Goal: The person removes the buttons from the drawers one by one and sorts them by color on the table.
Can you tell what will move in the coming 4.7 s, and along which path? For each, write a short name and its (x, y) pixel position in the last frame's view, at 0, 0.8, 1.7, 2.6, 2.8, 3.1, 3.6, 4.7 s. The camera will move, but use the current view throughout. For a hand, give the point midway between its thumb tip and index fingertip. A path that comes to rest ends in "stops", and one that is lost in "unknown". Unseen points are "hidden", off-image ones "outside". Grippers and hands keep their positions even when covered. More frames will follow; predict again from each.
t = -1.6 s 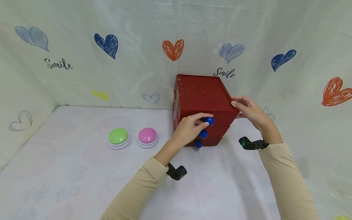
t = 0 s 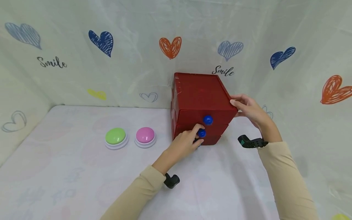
red drawer with blue knob: (205, 130) (204, 130) (205, 129) (202, 134) (202, 135) (203, 137) (204, 141) (205, 146)
left hand: (203, 136) (204, 135) (204, 136) (207, 143) (207, 145) (208, 150) (209, 158) (212, 173)

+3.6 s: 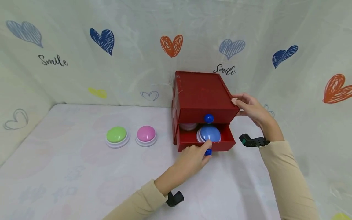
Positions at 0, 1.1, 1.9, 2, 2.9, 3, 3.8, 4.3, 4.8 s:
red drawer with blue knob: (205, 140) (207, 145) (207, 149) stops
blue button with white base: (209, 134) (209, 134) (209, 134) (209, 134) (209, 134) (209, 134) (209, 134) (209, 134) (215, 157)
left hand: (210, 157) (213, 172) (215, 182) (216, 184) (214, 191) (214, 191) (214, 164) (216, 160) (217, 163)

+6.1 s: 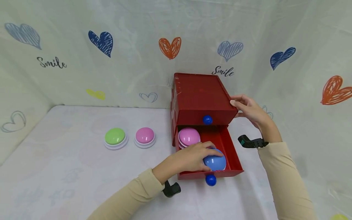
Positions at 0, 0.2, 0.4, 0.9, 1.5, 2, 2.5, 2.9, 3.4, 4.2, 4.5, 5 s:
blue button with white base: (214, 160) (214, 160) (214, 158) (210, 150) (174, 140) (133, 132) (100, 134) (91, 137) (86, 141) stops
left hand: (216, 166) (216, 167) (217, 165) (213, 156) (176, 145) (131, 135) (99, 136) (89, 137) (85, 140) (82, 138) stops

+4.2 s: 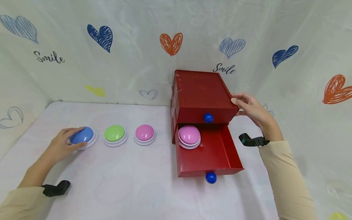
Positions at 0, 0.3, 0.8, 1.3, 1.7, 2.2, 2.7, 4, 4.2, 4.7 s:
left hand: (80, 135) (80, 135) (80, 135) (78, 133) (79, 133) (95, 123) (146, 133) (196, 142) stops

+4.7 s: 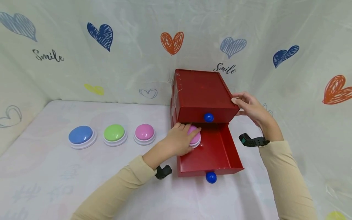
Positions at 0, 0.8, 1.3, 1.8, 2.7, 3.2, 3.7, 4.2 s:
pink button with white base: (192, 136) (192, 137) (192, 138) (193, 140) (198, 141) (187, 139) (169, 141) (152, 148)
left hand: (195, 141) (195, 141) (195, 143) (196, 145) (202, 148) (191, 145) (173, 146) (156, 153)

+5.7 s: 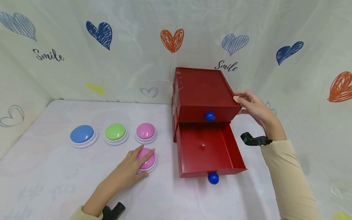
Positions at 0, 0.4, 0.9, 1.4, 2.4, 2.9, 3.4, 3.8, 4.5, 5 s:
red drawer with blue knob: (210, 151) (210, 151) (210, 151) (210, 151) (210, 151) (210, 151) (210, 151) (209, 150) (207, 145) (206, 142)
left hand: (148, 164) (149, 164) (150, 164) (149, 163) (204, 190) (215, 187) (216, 184) (216, 183) (213, 173) (212, 164)

